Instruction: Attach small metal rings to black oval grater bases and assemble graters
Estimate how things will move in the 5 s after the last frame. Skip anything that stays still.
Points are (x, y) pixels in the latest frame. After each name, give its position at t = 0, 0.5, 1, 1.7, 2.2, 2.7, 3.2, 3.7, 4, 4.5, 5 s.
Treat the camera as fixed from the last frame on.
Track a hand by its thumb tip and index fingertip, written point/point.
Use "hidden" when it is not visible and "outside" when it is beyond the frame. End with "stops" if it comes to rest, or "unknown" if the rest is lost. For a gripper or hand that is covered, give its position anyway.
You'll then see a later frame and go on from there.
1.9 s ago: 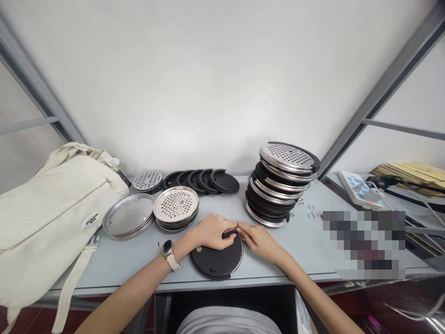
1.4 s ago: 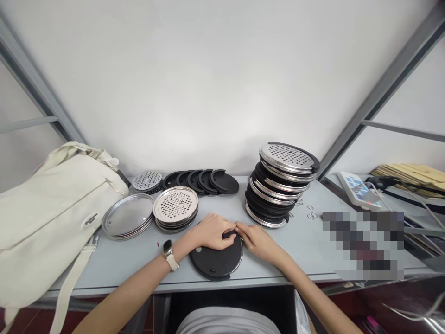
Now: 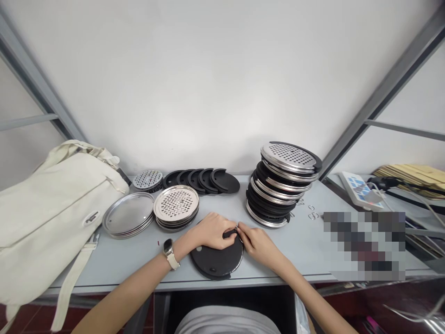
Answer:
black oval grater base with metal rim: (217, 251) (217, 252) (217, 251) (213, 241) (215, 248) (216, 253) stops
small metal ring: (237, 226) (237, 227) (237, 227) (234, 235) (237, 230) stops
left hand: (233, 235)/(228, 236) (233, 235)/(228, 235) (233, 236)/(228, 235) (228, 224)/(222, 226) (230, 230)/(225, 231) (232, 238)/(227, 238) stops
right hand: (239, 231)/(239, 237) (239, 231)/(238, 236) (239, 232)/(237, 233) (238, 241)/(234, 239) (238, 234)/(237, 241) (240, 232)/(238, 239) (241, 234)/(244, 247) (241, 234)/(241, 244) (241, 234)/(244, 246) (241, 237)/(245, 246) (241, 239)/(249, 247)

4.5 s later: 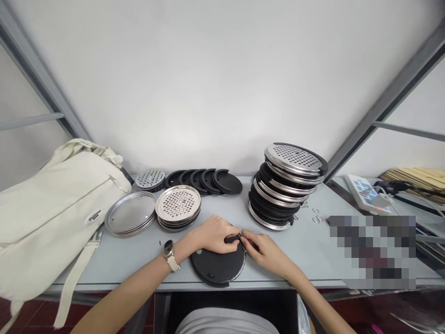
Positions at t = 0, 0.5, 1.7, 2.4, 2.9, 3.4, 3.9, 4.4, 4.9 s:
right hand: (243, 239)/(248, 249) (244, 241)/(251, 249) (243, 239)/(247, 248) (244, 238)/(245, 247) (244, 236)/(248, 248) (245, 236)/(248, 248) (245, 238)/(255, 248) stops

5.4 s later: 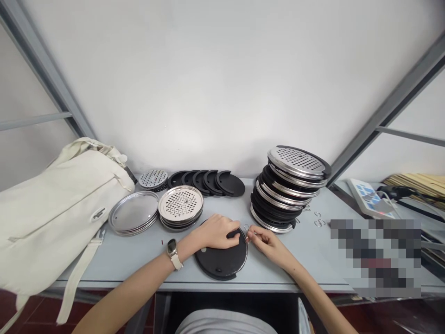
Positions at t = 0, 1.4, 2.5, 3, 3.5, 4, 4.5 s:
right hand: (249, 232)/(254, 243) (250, 231)/(251, 240) (254, 229)/(245, 225) (259, 224)/(259, 231) (249, 231)/(246, 233) (246, 230)/(242, 232) (243, 230)/(242, 234)

